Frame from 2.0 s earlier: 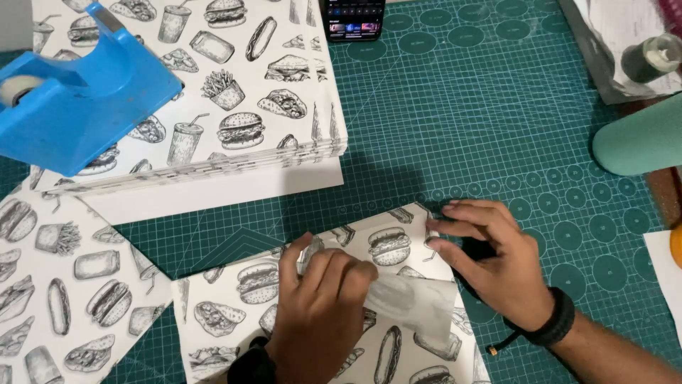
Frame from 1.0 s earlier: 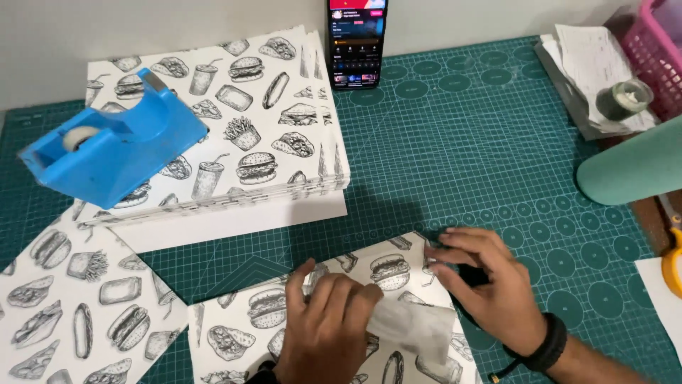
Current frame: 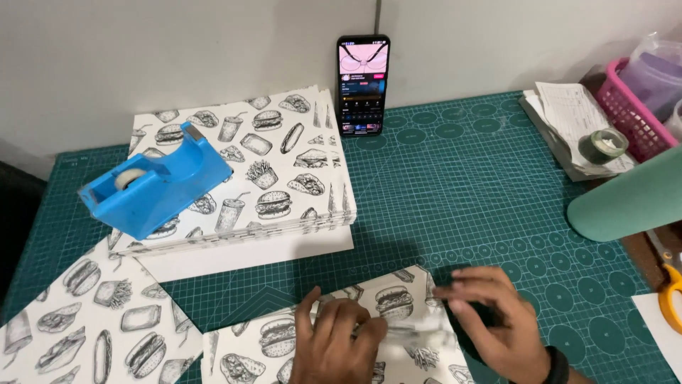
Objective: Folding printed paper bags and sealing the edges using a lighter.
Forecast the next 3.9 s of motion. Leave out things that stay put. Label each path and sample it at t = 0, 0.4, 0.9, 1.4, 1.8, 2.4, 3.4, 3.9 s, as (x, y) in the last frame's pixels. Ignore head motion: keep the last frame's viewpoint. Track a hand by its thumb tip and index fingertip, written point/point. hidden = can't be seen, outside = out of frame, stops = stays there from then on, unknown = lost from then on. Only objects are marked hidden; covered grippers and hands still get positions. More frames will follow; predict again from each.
bunch of food-print paper sheets: (337, 343) (338, 347) (338, 349) (339, 351) (339, 354) stops
left hand: (365, 320)/(378, 329) (377, 332)/(375, 334) (372, 337)/(375, 332) (374, 336)/(378, 327) (367, 322)/(376, 328) (369, 326)/(377, 331) (369, 324)/(384, 321) (360, 325)/(379, 326)
right hand: (458, 303)/(454, 286) (440, 319)/(451, 300) (442, 312)/(443, 295) (440, 317)/(443, 300) (436, 306)/(438, 281) (436, 306)/(435, 284) (435, 307)/(440, 275) (447, 303)/(447, 279)

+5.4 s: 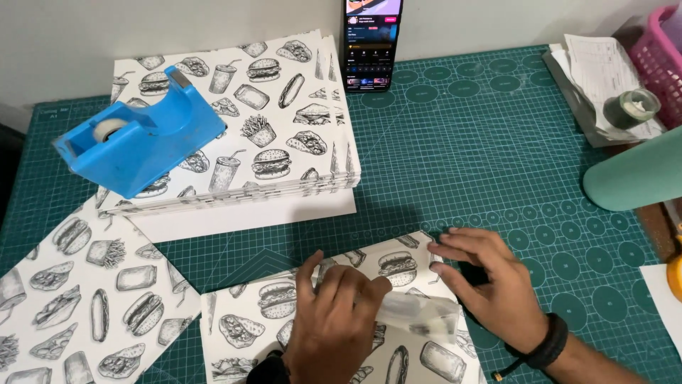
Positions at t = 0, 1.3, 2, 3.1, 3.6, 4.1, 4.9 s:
left hand: (371, 283)/(379, 285) (370, 289)/(373, 297) (374, 293)/(374, 295) (380, 294)/(378, 291) (375, 296)/(377, 292) (367, 290)/(375, 299) (370, 293)/(380, 291)
right hand: (436, 274)/(438, 244) (437, 276)/(442, 249) (441, 278)/(446, 254) (445, 279)/(449, 257) (438, 277)/(443, 253) (438, 276)/(442, 249) (451, 267)/(451, 247)

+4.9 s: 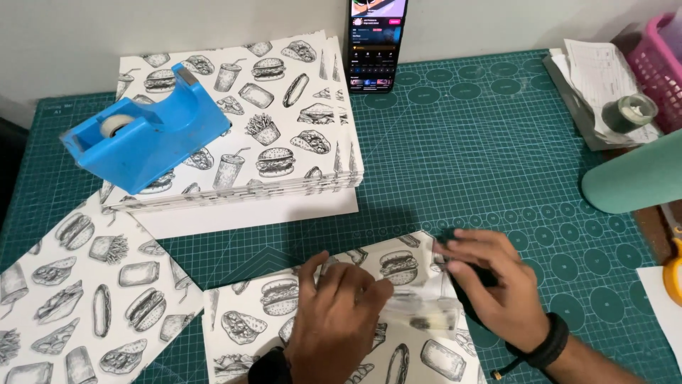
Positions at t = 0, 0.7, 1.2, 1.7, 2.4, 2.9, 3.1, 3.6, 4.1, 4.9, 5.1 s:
right hand: (454, 268)/(454, 247) (438, 274)/(441, 250) (439, 273)/(438, 244) (457, 264)/(455, 241) (457, 281)/(456, 264) (444, 278)/(451, 257) (464, 274)/(456, 261) (447, 285)/(451, 269) (439, 271)/(438, 249) (444, 282)/(448, 262) (466, 282)/(460, 266)

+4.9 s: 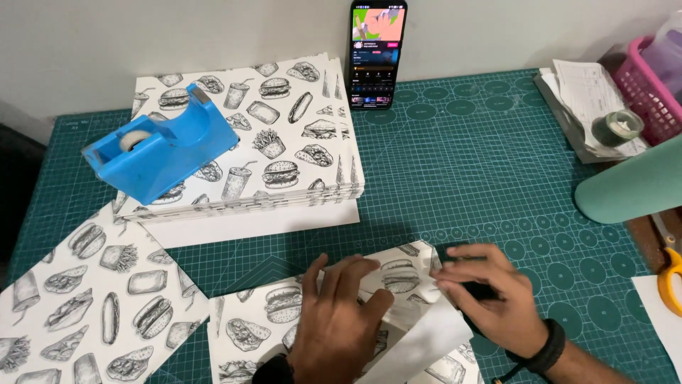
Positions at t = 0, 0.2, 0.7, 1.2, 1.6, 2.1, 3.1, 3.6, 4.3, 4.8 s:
right hand: (443, 288)/(446, 269) (464, 287)/(458, 272) (447, 294)/(452, 280) (439, 284)/(441, 258) (437, 281)/(435, 252) (453, 275)/(449, 254) (436, 282)/(433, 251) (451, 275)/(449, 255) (438, 285)/(439, 257) (437, 285)/(438, 260)

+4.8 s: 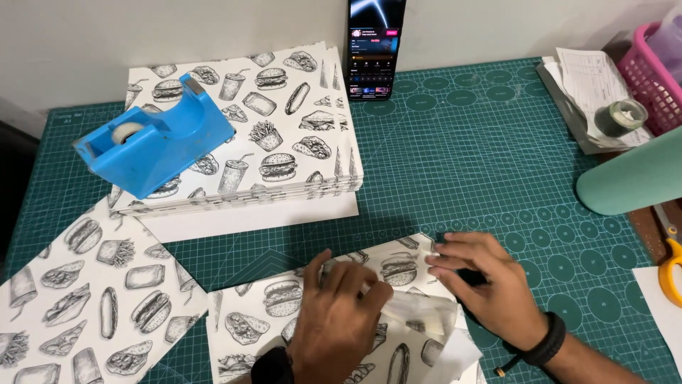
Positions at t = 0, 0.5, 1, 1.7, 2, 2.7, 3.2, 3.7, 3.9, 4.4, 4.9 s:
left hand: (377, 296)/(384, 292) (374, 296)/(384, 293) (371, 297)/(381, 295) (374, 295)/(379, 292) (361, 292)/(383, 288) (373, 291)/(382, 280) (369, 294)/(383, 292) (364, 297)/(381, 293) (370, 296)/(379, 296) stops
right hand: (437, 277)/(438, 253) (436, 278)/(438, 253) (436, 277)/(437, 254) (443, 285)/(448, 271) (435, 274)/(436, 248) (435, 273)/(436, 247) (436, 273)/(441, 243) (450, 273)/(450, 252) (433, 276)/(438, 251) stops

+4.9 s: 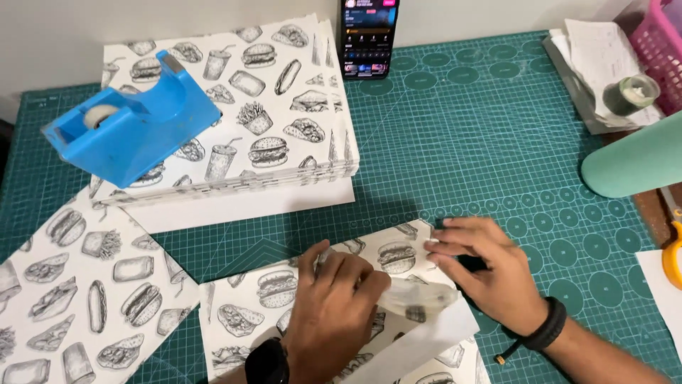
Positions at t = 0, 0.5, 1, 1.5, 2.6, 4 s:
bunch of food-print paper sheets: (339, 317) (339, 317) (338, 319) (337, 325) (349, 371) (381, 289)
loose food-print paper sheet: (81, 295) (81, 295) (81, 295) (81, 295) (81, 295) outside
left hand: (367, 284)/(380, 286) (373, 279)/(382, 268) (383, 287)/(381, 280) (369, 290)/(380, 277) (386, 340)/(400, 326) outside
right hand: (433, 264)/(435, 239) (438, 259)/(436, 234) (446, 267)/(448, 257) (462, 346)/(459, 252) (449, 322)/(424, 309) (443, 267)/(450, 268)

